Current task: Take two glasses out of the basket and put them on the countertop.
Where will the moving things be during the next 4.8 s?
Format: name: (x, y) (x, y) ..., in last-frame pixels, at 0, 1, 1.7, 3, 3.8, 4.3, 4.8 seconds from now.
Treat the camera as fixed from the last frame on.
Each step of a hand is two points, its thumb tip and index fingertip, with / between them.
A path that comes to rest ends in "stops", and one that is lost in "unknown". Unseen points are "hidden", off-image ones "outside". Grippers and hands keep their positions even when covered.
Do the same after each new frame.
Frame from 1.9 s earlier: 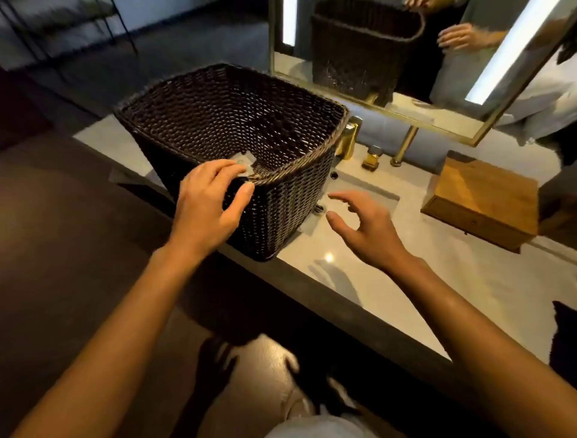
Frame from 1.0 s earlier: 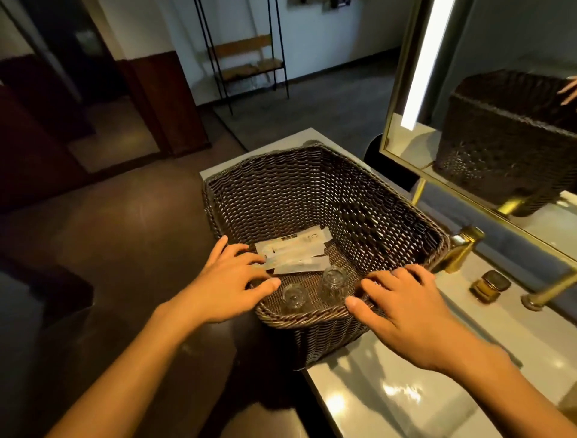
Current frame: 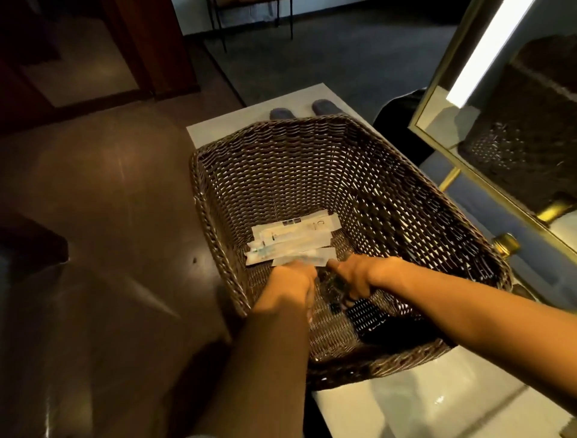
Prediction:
clear drinking glass: (299, 300) (296, 265) (461, 214) hidden outside outside outside
clear drinking glass: (335, 287) (341, 266) outside hidden outside outside outside
left hand: (301, 311)/(305, 298) (302, 264)/(312, 255) (431, 221)/(505, 178) unknown
right hand: (351, 303)/(328, 264) (355, 260)/(337, 250) outside unknown

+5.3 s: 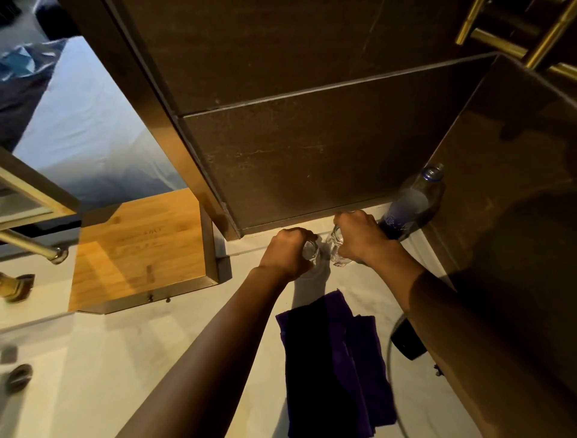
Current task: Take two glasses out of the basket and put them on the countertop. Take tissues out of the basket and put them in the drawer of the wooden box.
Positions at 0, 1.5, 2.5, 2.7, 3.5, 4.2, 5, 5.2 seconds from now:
clear drinking glass: (312, 251) outside hidden hidden hidden hidden hidden hidden
clear drinking glass: (339, 247) outside hidden hidden hidden hidden hidden hidden
right hand: (338, 250)/(338, 224) outside outside outside outside outside outside outside

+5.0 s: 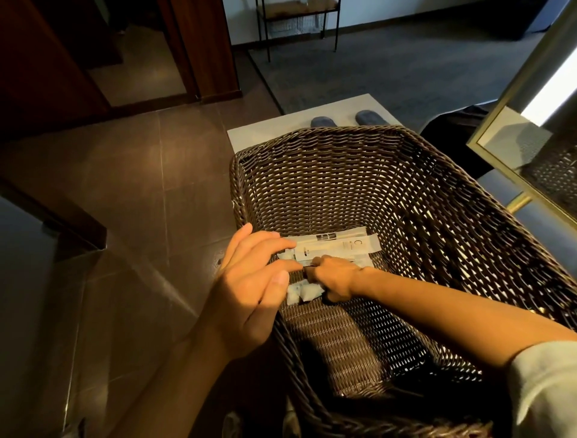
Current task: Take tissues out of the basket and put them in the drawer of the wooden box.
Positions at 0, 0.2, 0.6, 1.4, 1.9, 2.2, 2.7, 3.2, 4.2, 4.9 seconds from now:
bunch of white tissue packets: (326, 260) (327, 261) (331, 252) (328, 248) (331, 239) (334, 242) (367, 222) (550, 397) outside outside
left hand: (280, 262)/(301, 261) (278, 262)/(300, 260) (278, 264)/(300, 259) (283, 265)/(298, 260) (282, 265)/(297, 264) (280, 264)/(298, 265) (285, 273)/(297, 276) (283, 272)/(295, 280) outside/(443, 429) outside
right hand: (326, 291)/(311, 276) (328, 290)/(313, 274) (322, 273)/(312, 256) (322, 273)/(315, 252) (329, 249)/(324, 240) (338, 255)/(338, 250) (355, 241)/(353, 227) (507, 394)/(502, 367) outside outside

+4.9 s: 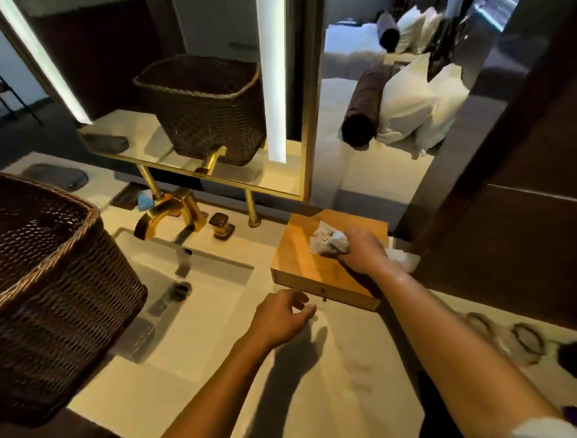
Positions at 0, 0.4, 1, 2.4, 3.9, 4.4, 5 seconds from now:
bunch of white tissue packets: (352, 247) (348, 249) (345, 250) (346, 248) (314, 305) (322, 301) (317, 304)
wooden box drawer: (325, 291) (325, 291) (318, 289) (317, 306) stops
left hand: (318, 304)/(310, 302) (327, 297)/(327, 308) (318, 294)/(326, 303) (299, 335)/(303, 326) (311, 345)/(308, 299) (316, 331)/(312, 281) (317, 334)/(313, 285)
right hand: (336, 257)/(343, 239) (321, 261)/(337, 235) (320, 260)/(336, 234) (331, 256)/(342, 238) (302, 338)/(314, 310) (303, 311)/(314, 283) (304, 318)/(318, 296)

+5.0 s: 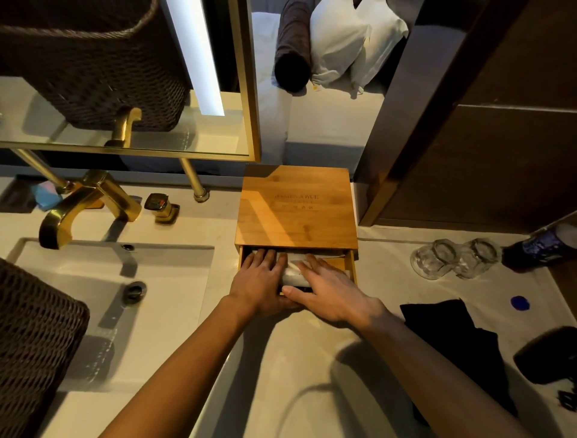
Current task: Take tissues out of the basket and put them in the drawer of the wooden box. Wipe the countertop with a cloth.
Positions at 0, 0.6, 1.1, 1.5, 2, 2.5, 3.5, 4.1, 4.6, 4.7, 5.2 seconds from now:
bunch of white tissue packets: (296, 269) (295, 272) (296, 272) (299, 265) (301, 258) (301, 258) (301, 258) hidden hidden hidden hidden
wooden box drawer: (298, 269) (298, 269) (298, 269) (298, 269) (297, 275) (297, 272) (301, 257) (304, 251) (296, 253) stops
purple cloth: (458, 352) (458, 352) (458, 352) (458, 352) (458, 352) (458, 352) (458, 352) (458, 352) (458, 352) (458, 352) (459, 375)
left hand: (301, 299)/(285, 249) (296, 300)/(289, 261) (301, 318)/(295, 277) (295, 304)/(286, 262) (288, 214)/(283, 190) (286, 212)/(283, 188) (286, 211)/(283, 188) (286, 211)/(282, 188) (279, 227)/(275, 202) (273, 243)/(268, 216) (240, 374)/(238, 333)
right hand: (285, 287)/(293, 260) (288, 294)/(288, 266) (295, 315)/(299, 280) (286, 298)/(289, 260) (293, 299)/(288, 307) (294, 298)/(289, 301) (295, 265)/(290, 268) (294, 253)/(290, 257) (347, 274)/(344, 275) (384, 296)/(389, 287) (425, 348)/(446, 322)

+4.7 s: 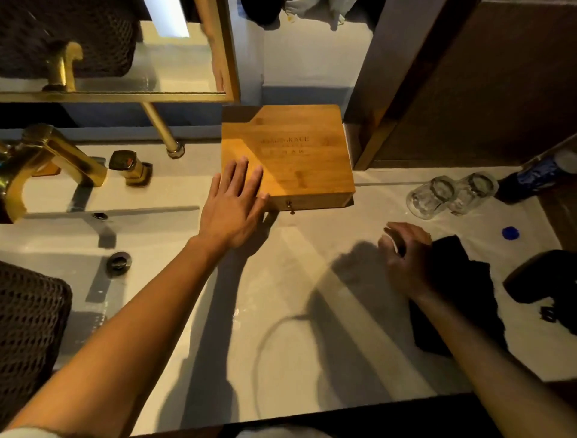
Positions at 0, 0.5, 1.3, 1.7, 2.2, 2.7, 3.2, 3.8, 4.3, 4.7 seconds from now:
purple cloth: (458, 294) (458, 301) (441, 352) (382, 314) (319, 289) (395, 330) (343, 347) (260, 280) (267, 319) (364, 311)
left hand: (264, 194)/(255, 165) (246, 329)/(239, 291) (246, 366)/(232, 330) (247, 366)/(228, 329) (246, 365)/(224, 328) (245, 365)/(225, 329) (245, 365)/(222, 328) (219, 367)/(196, 332) (188, 361)/(166, 331) (187, 362)/(167, 333)
right hand: (383, 238)/(387, 229) (424, 283)/(442, 256) (394, 328)/(420, 305) (341, 289)/(367, 262) (289, 291)/(281, 256) (363, 326)/(360, 288) (305, 322)/(327, 291) (237, 276)/(233, 241) (273, 339)/(243, 324) (349, 316)/(336, 283)

